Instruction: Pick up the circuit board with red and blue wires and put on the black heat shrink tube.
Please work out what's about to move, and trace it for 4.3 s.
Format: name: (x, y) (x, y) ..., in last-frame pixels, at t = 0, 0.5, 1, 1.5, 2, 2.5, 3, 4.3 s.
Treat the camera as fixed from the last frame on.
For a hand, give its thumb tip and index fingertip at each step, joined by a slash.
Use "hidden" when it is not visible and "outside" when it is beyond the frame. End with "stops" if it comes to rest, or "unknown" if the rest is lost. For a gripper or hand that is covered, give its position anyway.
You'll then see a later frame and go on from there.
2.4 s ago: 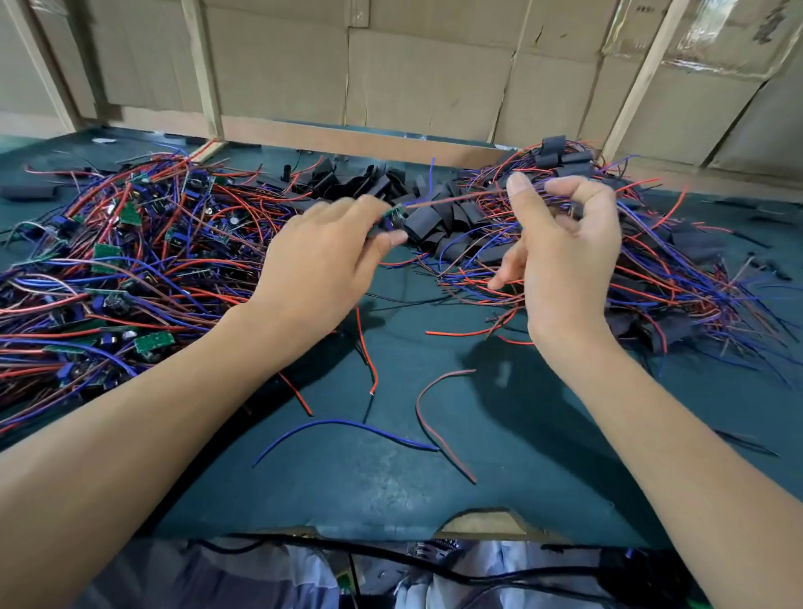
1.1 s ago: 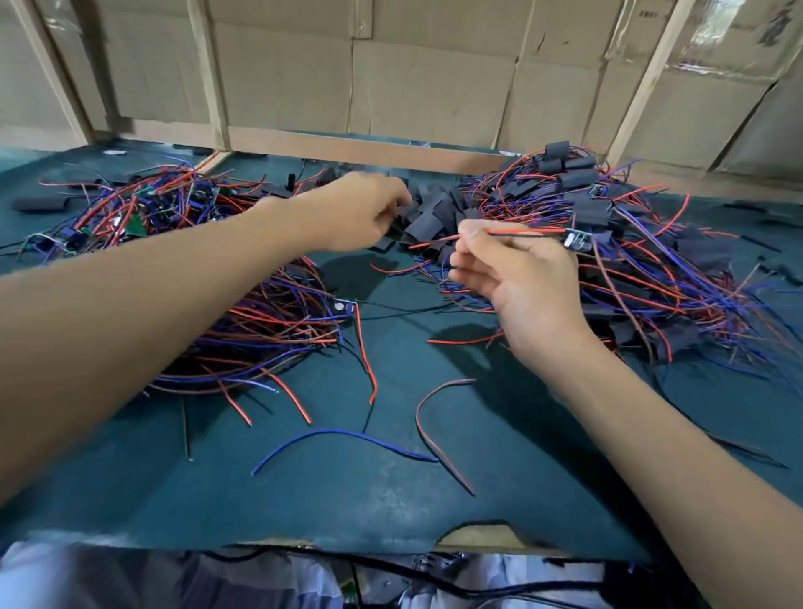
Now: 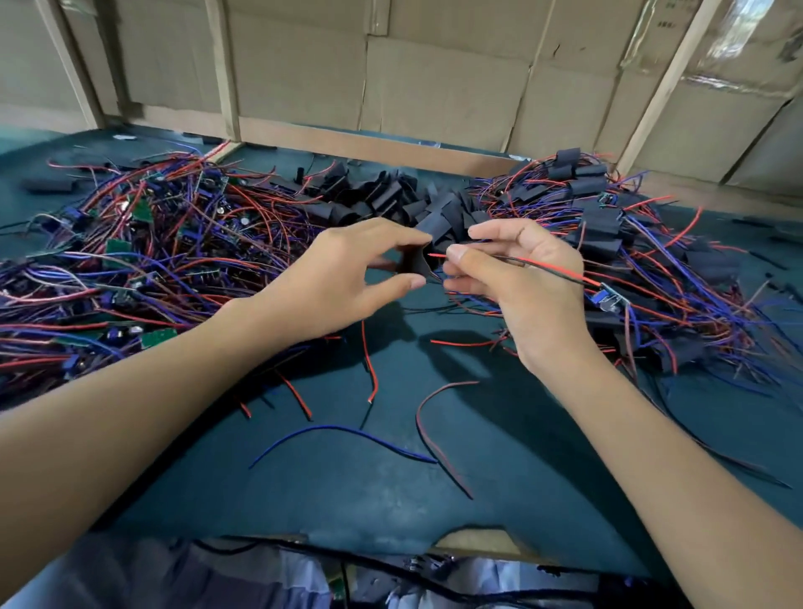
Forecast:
small wired circuit board: (606, 299) (592, 286) (531, 216) (448, 234) (444, 237) (445, 240) (530, 192) hidden
black heat shrink tube: (418, 260) (401, 252) (371, 218) (411, 242) (415, 243) (425, 248) (526, 192) (621, 221)
left hand: (417, 277)/(427, 236) (403, 252)/(410, 242) (370, 224)/(376, 205) (412, 253)/(412, 210) (414, 253)/(416, 213) (425, 255)/(427, 219) (406, 238)/(394, 168) (410, 265)/(430, 246)
right hand: (454, 256)/(469, 241) (439, 254)/(450, 245) (533, 210)/(507, 204) (465, 239)/(457, 238) (458, 248)/(452, 247) (452, 250)/(453, 247) (538, 195)/(547, 197) (445, 262)/(474, 182)

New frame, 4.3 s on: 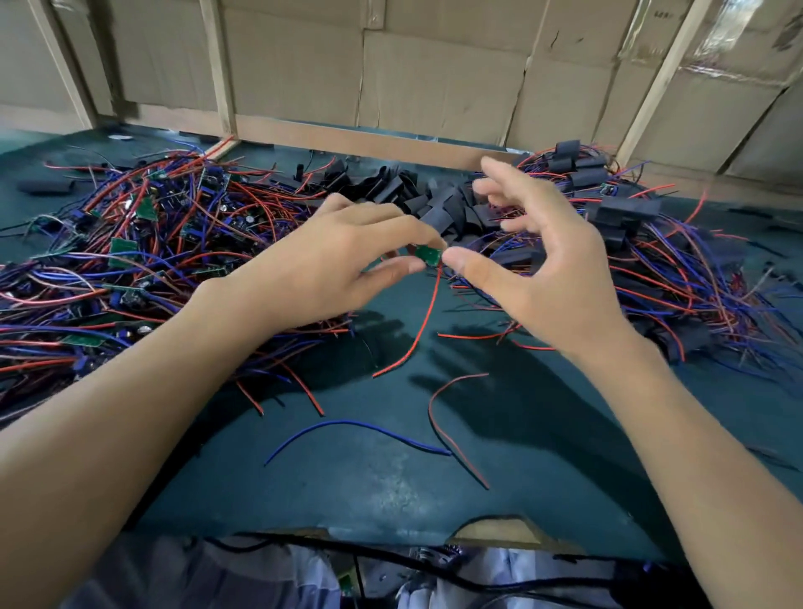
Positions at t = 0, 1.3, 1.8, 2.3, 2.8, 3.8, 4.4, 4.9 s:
small wired circuit board: (428, 255) (510, 274) (539, 250) (534, 236) (538, 232) (473, 272) (451, 251) (455, 238)
black heat shrink tube: hidden hidden (436, 224) (412, 240) (420, 233) (360, 195) (425, 244) (430, 242)
left hand: (419, 257)/(438, 238) (453, 234)/(432, 211) (440, 242)/(431, 216) (429, 267)/(434, 230) (427, 247)/(427, 207) (356, 195)/(366, 188) (421, 254)/(433, 220) (428, 250)/(438, 214)
right hand: (454, 253)/(482, 172) (467, 263)/(473, 278) (526, 245)/(501, 242) (487, 215)/(485, 231) (498, 213)/(498, 232) (472, 258)/(462, 256) (468, 254)/(461, 254) (471, 240)/(472, 238)

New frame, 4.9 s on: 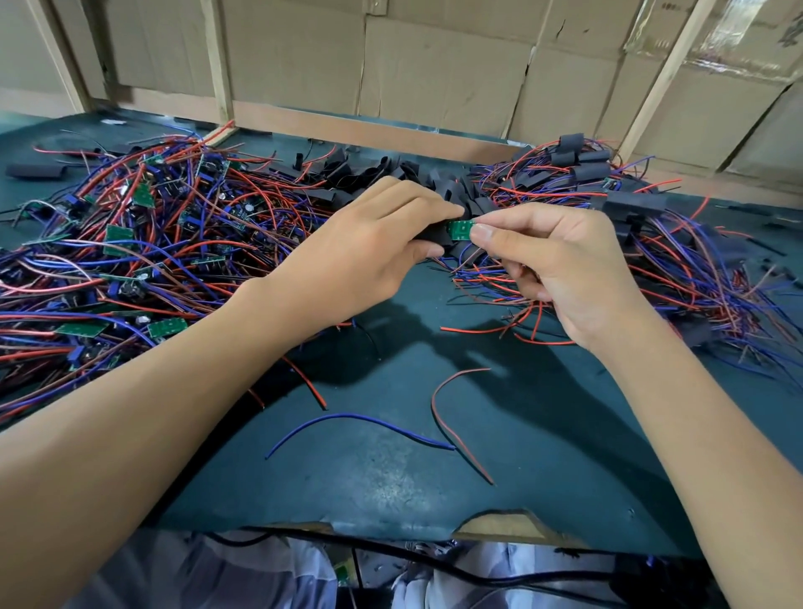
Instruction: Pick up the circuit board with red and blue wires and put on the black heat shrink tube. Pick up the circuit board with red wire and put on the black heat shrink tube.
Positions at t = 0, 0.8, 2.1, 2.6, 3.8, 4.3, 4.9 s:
small wired circuit board: (460, 230) (545, 197) hidden hidden hidden hidden hidden
black heat shrink tube: (435, 234) (540, 197) (611, 229) stops
small wired circuit board: hidden hidden (433, 235) (424, 229) hidden (502, 283) (515, 273)
black heat shrink tube: hidden hidden hidden hidden hidden (360, 191) (396, 234)
left hand: (432, 242)/(443, 205) (354, 231)/(319, 191) (422, 222)/(426, 222) (401, 234)/(398, 234) (321, 212)/(331, 200) (362, 206)/(357, 181) (400, 255)/(400, 220)
right hand: (477, 233)/(477, 230) (569, 186)/(580, 157) (459, 248)/(447, 228) (538, 225)/(521, 236) (425, 318)/(421, 279) (476, 289)/(479, 291) (486, 227)/(458, 251)

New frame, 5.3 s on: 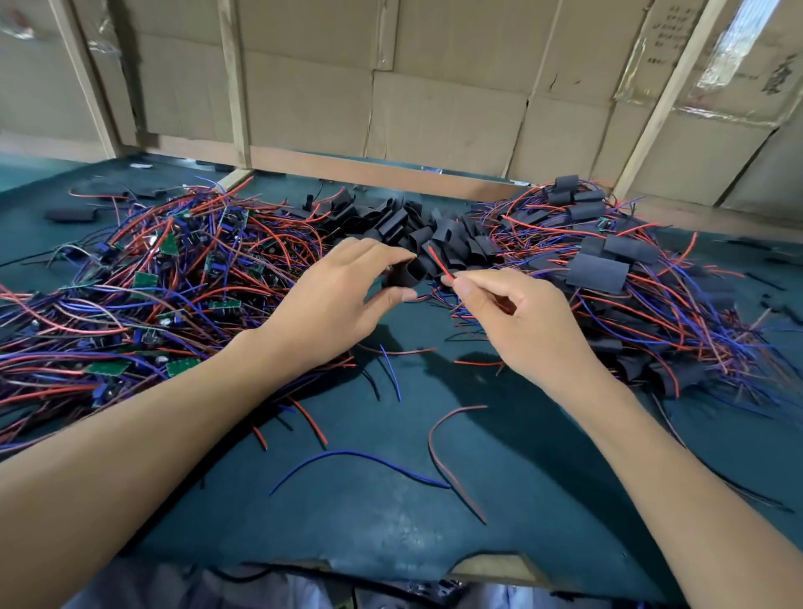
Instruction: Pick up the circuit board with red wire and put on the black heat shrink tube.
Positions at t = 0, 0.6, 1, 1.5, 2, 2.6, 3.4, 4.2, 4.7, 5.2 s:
small wired circuit board: (502, 303) (497, 312) (490, 319) (489, 316) (486, 291) (446, 289) (442, 290) (452, 304) (607, 268) hidden
black heat shrink tube: (405, 272) (404, 284) (412, 301) (403, 286) (364, 251) (415, 278) (423, 289) (441, 305) (603, 269) (603, 278)
left hand: (409, 293)/(405, 257) (414, 301)/(410, 259) (414, 308)/(419, 279) (398, 275)/(393, 278) (362, 258)/(363, 232) (412, 286)/(416, 255) (418, 294)/(427, 264) (434, 305)/(444, 276) (372, 302)/(334, 287) (412, 286)/(394, 285)
right hand: (462, 282)/(447, 282) (460, 309)/(461, 324) (447, 319)/(448, 334) (442, 308)/(446, 321) (457, 295)/(464, 292) (447, 301)/(453, 283) (453, 306)/(462, 288) (444, 306)/(453, 294) (646, 274)/(613, 247) (569, 277)/(531, 272)

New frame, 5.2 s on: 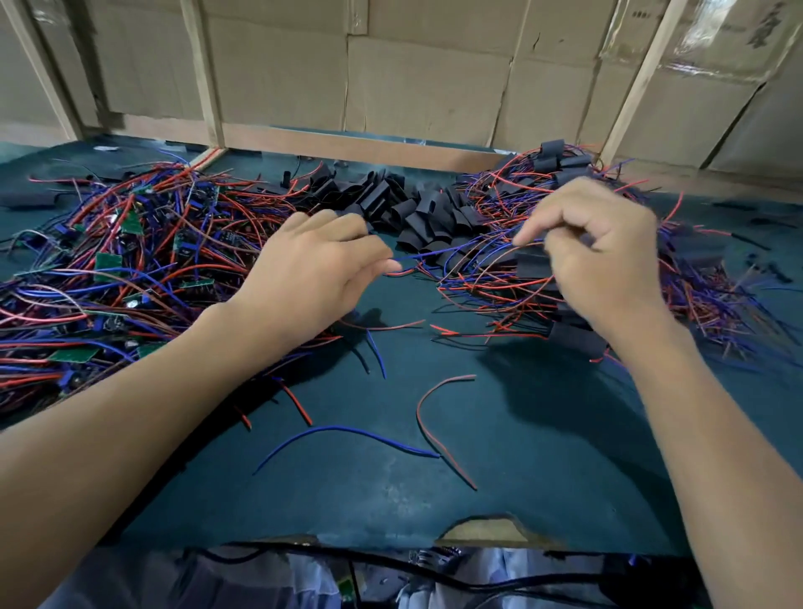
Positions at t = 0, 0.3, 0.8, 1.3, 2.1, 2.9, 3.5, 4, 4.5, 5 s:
small wired circuit board: (380, 257) (412, 275) (396, 276) (445, 338) (497, 326) (502, 341) (501, 346) (441, 303) (478, 276) (449, 255)
black heat shrink tube: hidden hidden hidden hidden hidden (383, 223) (408, 267) (326, 221) (374, 224) (368, 223)
left hand: (394, 257)/(376, 257) (420, 277)/(410, 264) (404, 264)/(404, 251) (421, 204)/(426, 204) (380, 224)/(332, 224) (377, 235)/(383, 207) (401, 283)/(407, 266) (340, 219)/(345, 221) (369, 243)/(367, 206) (352, 228)/(365, 213)
right hand: (556, 238)/(516, 235) (437, 285)/(431, 280) (431, 285)/(423, 237) (413, 267)/(403, 279) (470, 220)/(447, 233) (445, 233)/(434, 250) (424, 262)/(426, 271) (439, 282)/(427, 266) (454, 242)/(439, 237) (435, 264)/(439, 230)

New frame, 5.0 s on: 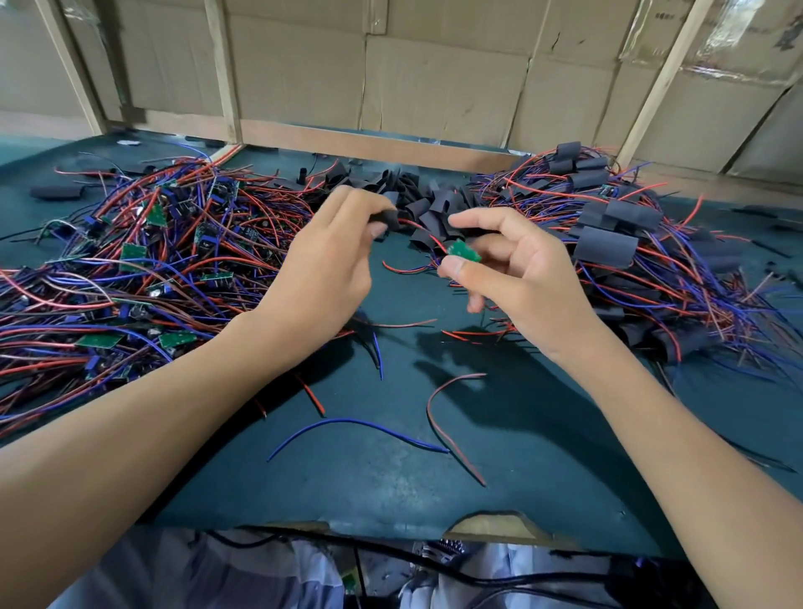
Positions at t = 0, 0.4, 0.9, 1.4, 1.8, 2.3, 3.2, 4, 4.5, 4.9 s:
small wired circuit board: (463, 254) (444, 228) (446, 246) (456, 262) (452, 264) (594, 326) hidden hidden hidden hidden
black heat shrink tube: (384, 221) (415, 233) (421, 239) (436, 258) (438, 266) (576, 323) (575, 272) hidden hidden hidden
small wired circuit board: hidden hidden hidden hidden hidden hidden hidden hidden (343, 220) (443, 258)
pile of sleeved wired boards: (619, 259) (619, 259) (619, 259) (619, 259) (619, 259) (619, 259) (626, 244) (600, 226) stops
left hand: (368, 225)/(382, 211) (400, 236)/(411, 212) (404, 242)/(416, 217) (412, 259)/(432, 231) (428, 276)/(440, 238) (428, 283)/(445, 224) (405, 281)/(421, 248) (339, 262)/(309, 259) (363, 222)/(350, 169) (444, 273)/(462, 216)
right hand: (449, 262)/(454, 229) (464, 233)/(453, 255) (450, 262)/(448, 271) (453, 277)/(462, 289) (450, 268)/(471, 287) (602, 340)/(617, 313) (571, 278)/(601, 303) (533, 306)/(595, 320) (474, 286)/(519, 317) (461, 262)/(453, 251)

